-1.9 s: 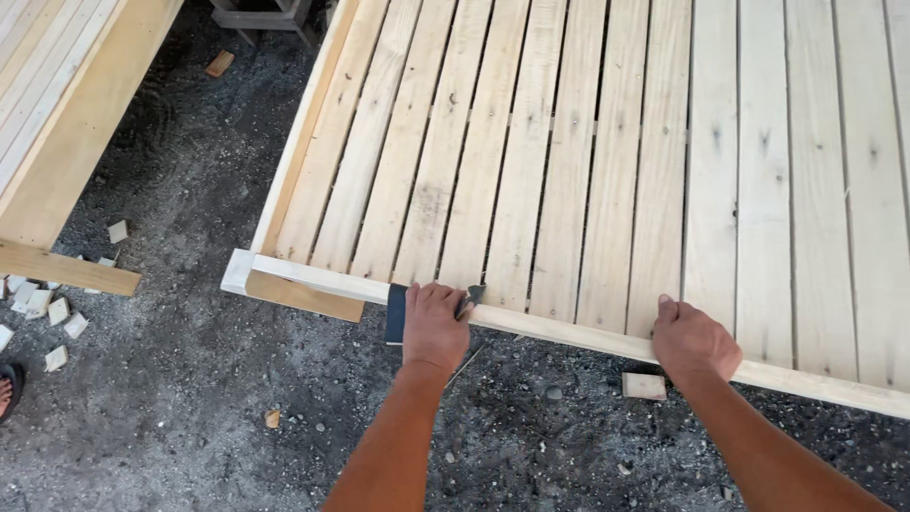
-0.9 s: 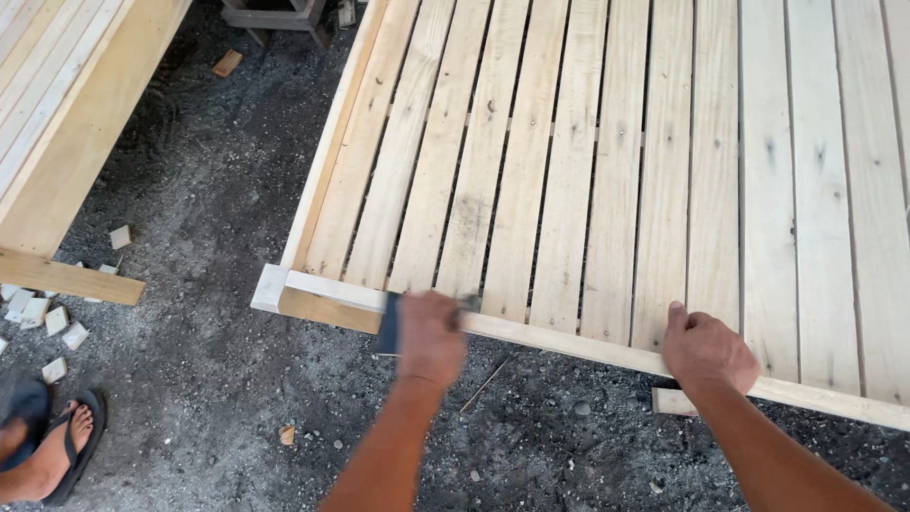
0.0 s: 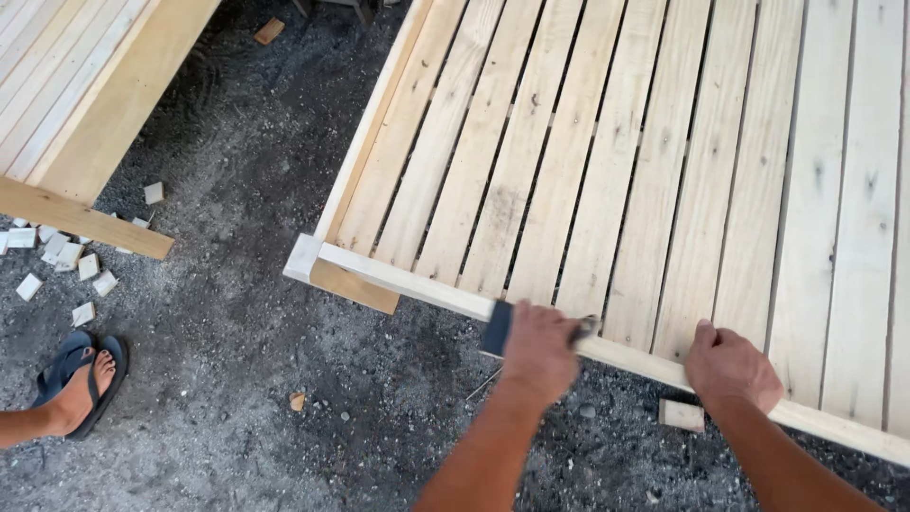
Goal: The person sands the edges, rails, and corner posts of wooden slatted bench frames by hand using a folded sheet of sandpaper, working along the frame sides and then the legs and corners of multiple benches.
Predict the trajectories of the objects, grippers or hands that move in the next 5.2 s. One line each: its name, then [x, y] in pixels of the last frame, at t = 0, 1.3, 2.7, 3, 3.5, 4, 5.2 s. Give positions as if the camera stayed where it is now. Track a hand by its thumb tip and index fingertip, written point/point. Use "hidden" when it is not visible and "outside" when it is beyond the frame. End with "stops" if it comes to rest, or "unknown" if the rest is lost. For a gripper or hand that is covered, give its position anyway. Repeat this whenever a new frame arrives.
folded dark sandpaper sheet: [532, 329] [378, 276] [331, 263] [409, 290] [428, 282] [353, 262] [468, 307]
left hand: [567, 340]/[569, 326] [418, 279]/[421, 289] [377, 261]/[379, 269] [438, 294]/[435, 301] [432, 309]/[474, 272] [399, 280]/[411, 271] [498, 318]/[481, 318]
right hand: [706, 325]/[704, 348] [593, 297]/[597, 322] [594, 308]/[600, 334] [590, 308]/[596, 334] [591, 304]/[592, 333] [594, 302]/[597, 327] [592, 300]/[595, 318]

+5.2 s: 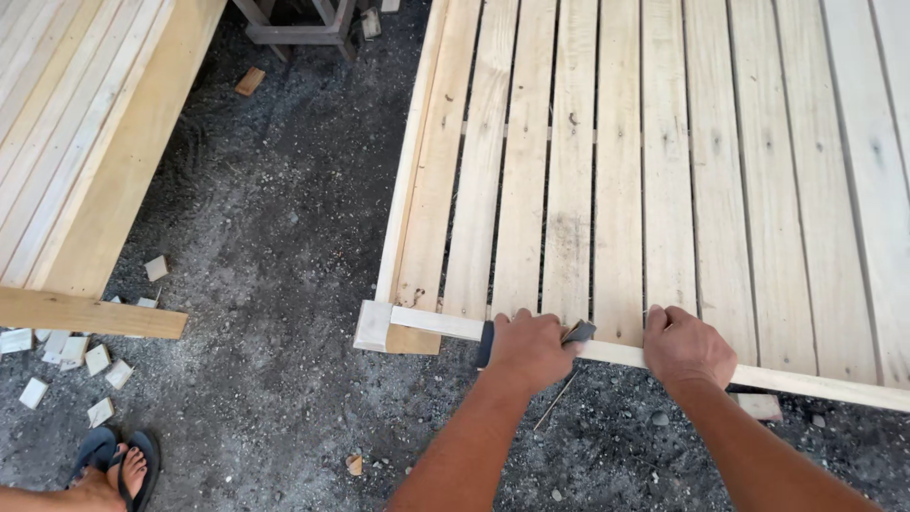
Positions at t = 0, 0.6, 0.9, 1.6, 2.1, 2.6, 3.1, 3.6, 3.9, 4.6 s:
folded dark sandpaper sheet: [535, 338] [530, 331] [519, 333] [665, 358] [647, 345] [683, 359] [689, 362] [701, 357] [627, 338] [745, 359]
left hand: [573, 347]/[550, 348] [571, 343]/[548, 351] [557, 341]/[542, 342] [711, 361]/[690, 361] [692, 354]/[657, 357] [726, 371]/[689, 379] [728, 370]/[697, 382] [743, 367]/[701, 372] [668, 344]/[626, 345] [794, 373]/[746, 369]
right hand: [659, 309]/[660, 325] [663, 313]/[662, 328] [713, 324]/[712, 341] [774, 335]/[769, 348] [795, 341]/[783, 360] [798, 345]/[786, 360] [798, 343]/[786, 362] [790, 334]/[787, 343] [908, 347]/[895, 353] outside/[895, 366]

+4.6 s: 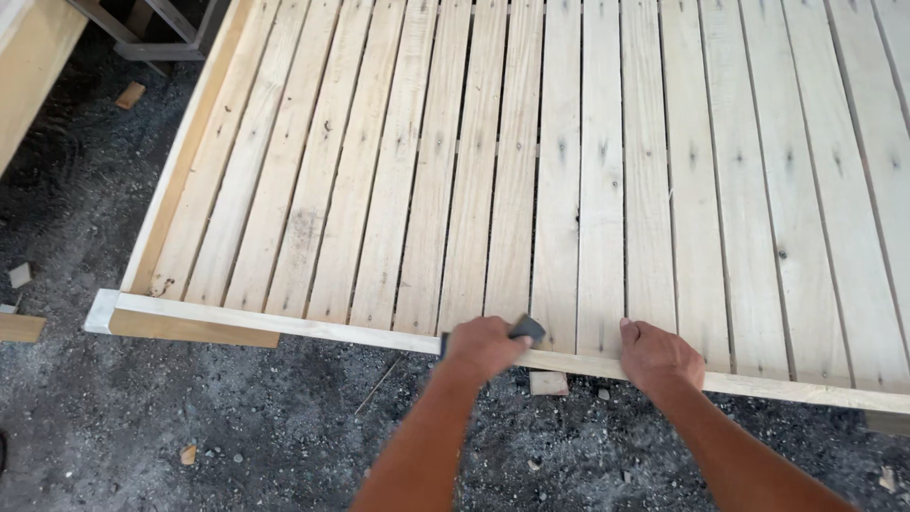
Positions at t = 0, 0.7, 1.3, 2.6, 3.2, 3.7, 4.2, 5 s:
folded dark sandpaper sheet: [495, 337] [416, 333] [430, 337] [484, 346] [547, 360] [590, 363] [436, 341] [470, 353]
left hand: [525, 347]/[501, 346] [448, 340]/[424, 344] [457, 342]/[437, 344] [516, 355]/[489, 364] [582, 365]/[562, 373] [627, 366]/[602, 386] [477, 337]/[469, 325] [509, 363]/[503, 325]
right hand: [629, 322]/[631, 340] [624, 325]/[626, 345] [628, 332]/[631, 355] [631, 331]/[629, 349] [710, 325]/[704, 335] [718, 313]/[689, 332] [729, 307]/[696, 325] [531, 299]/[525, 313]

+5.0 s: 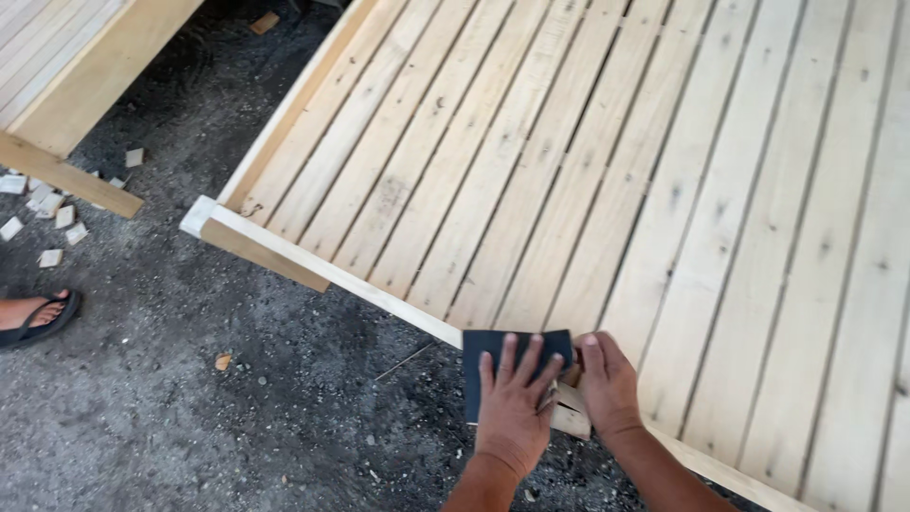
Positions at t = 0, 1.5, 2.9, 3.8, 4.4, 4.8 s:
folded dark sandpaper sheet: [512, 370] [385, 277] [432, 344] [420, 331] [467, 357] [467, 355]
left hand: [548, 394]/[553, 353] [417, 278]/[376, 272] [441, 341]/[447, 327] [422, 327]/[451, 310] [478, 354]/[491, 333] [477, 352]/[487, 333]
right hand: [591, 337]/[578, 348] [503, 300]/[505, 334] [468, 314]/[470, 326] [472, 319]/[470, 317] [454, 311]/[450, 310] [450, 309]/[443, 307]

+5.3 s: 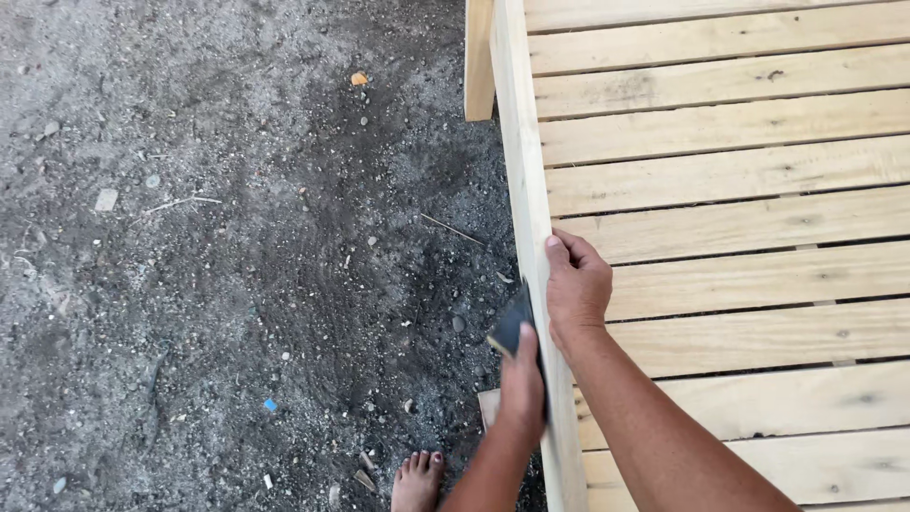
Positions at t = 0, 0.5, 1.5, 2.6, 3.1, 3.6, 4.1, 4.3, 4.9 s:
folded dark sandpaper sheet: [512, 323] [522, 365] [539, 399] [533, 414] [531, 442] [527, 396] [525, 281] [531, 276] [519, 311]
left hand: [523, 331]/[539, 327] [529, 375]/[535, 367] [548, 397]/[549, 382] [546, 418]/[556, 405] [541, 449]/[550, 431] [537, 400]/[550, 393] [532, 284]/[546, 280] [538, 281]/[541, 273] [529, 293]/[515, 296]
right hand: [552, 240]/[547, 232] [550, 241]/[546, 233] [551, 269]/[553, 242] [577, 381]/[578, 345] [574, 370]/[575, 335] [569, 373]/[571, 337] [554, 241]/[562, 210] [551, 177]/[555, 151] [535, 142]/[543, 150]

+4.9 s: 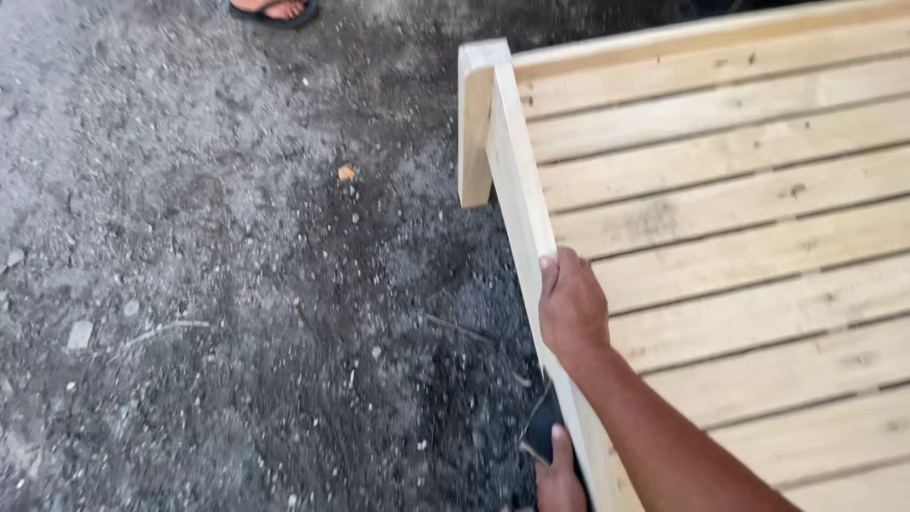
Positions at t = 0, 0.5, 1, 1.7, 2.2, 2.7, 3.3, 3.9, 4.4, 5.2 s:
folded dark sandpaper sheet: [543, 424] [528, 390] [518, 386] [504, 254] [504, 236] [502, 210] [489, 164] [493, 202] [507, 284] [501, 265]
left hand: [553, 407]/[535, 400] [538, 380]/[540, 369] [528, 376]/[530, 367] [513, 250]/[530, 255] [518, 231]/[521, 221] [515, 201]/[513, 194] [500, 158]/[505, 165] [505, 200]/[509, 194] [518, 272]/[514, 264] [515, 266]/[531, 272]
right hand: [547, 260]/[554, 263] [539, 246]/[543, 249] [540, 251]/[539, 245] [553, 265]/[550, 260] [539, 200]/[545, 165] [534, 166]/[533, 147] [533, 168]/[529, 150] [535, 167]/[529, 146] [535, 162]/[529, 147] [532, 149]/[530, 132]

